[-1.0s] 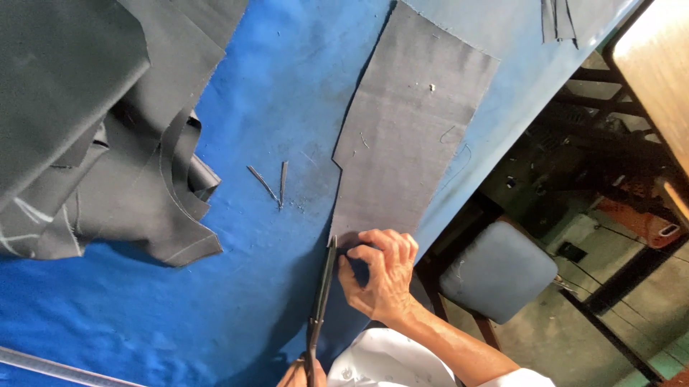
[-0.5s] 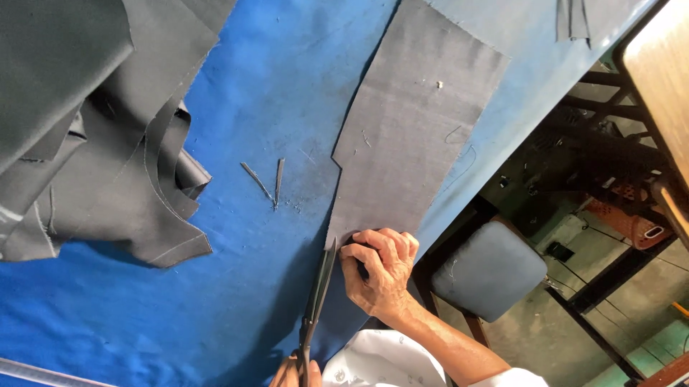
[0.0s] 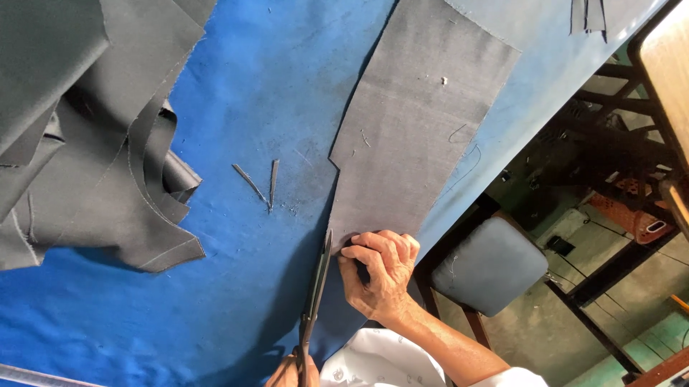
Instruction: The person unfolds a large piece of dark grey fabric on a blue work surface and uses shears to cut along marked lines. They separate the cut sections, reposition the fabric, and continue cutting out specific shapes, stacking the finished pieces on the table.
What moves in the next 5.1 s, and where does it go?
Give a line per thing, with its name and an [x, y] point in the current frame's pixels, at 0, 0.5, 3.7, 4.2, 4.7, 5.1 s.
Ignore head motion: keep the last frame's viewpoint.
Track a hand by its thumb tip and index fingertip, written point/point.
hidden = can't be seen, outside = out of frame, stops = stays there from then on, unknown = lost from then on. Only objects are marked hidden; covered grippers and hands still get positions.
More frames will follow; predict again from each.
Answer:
large metal tailor's shears: [312, 303] [311, 302] hidden hidden [381, 264] [412, 264]
right hand: [351, 248]/[346, 254] [350, 248]/[349, 254] [349, 255]/[349, 260] [354, 261]/[357, 257] [379, 144]/[361, 143] [375, 141]/[358, 148]

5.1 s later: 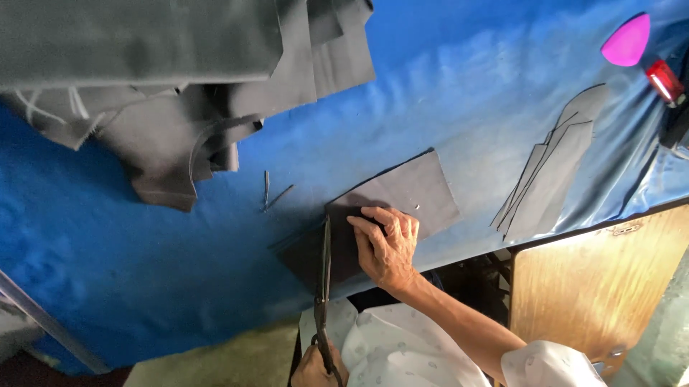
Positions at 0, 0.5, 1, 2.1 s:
large metal tailor's shears: [322, 301] [300, 308] [234, 297] [73, 251]
left hand: [328, 336]/[332, 362] [326, 347]/[331, 358] [245, 340]/[243, 363] [106, 288]/[94, 310]
right hand: [363, 218]/[352, 217] [363, 218]/[352, 218] [284, 262]/[308, 241] [403, 357]/[400, 352]

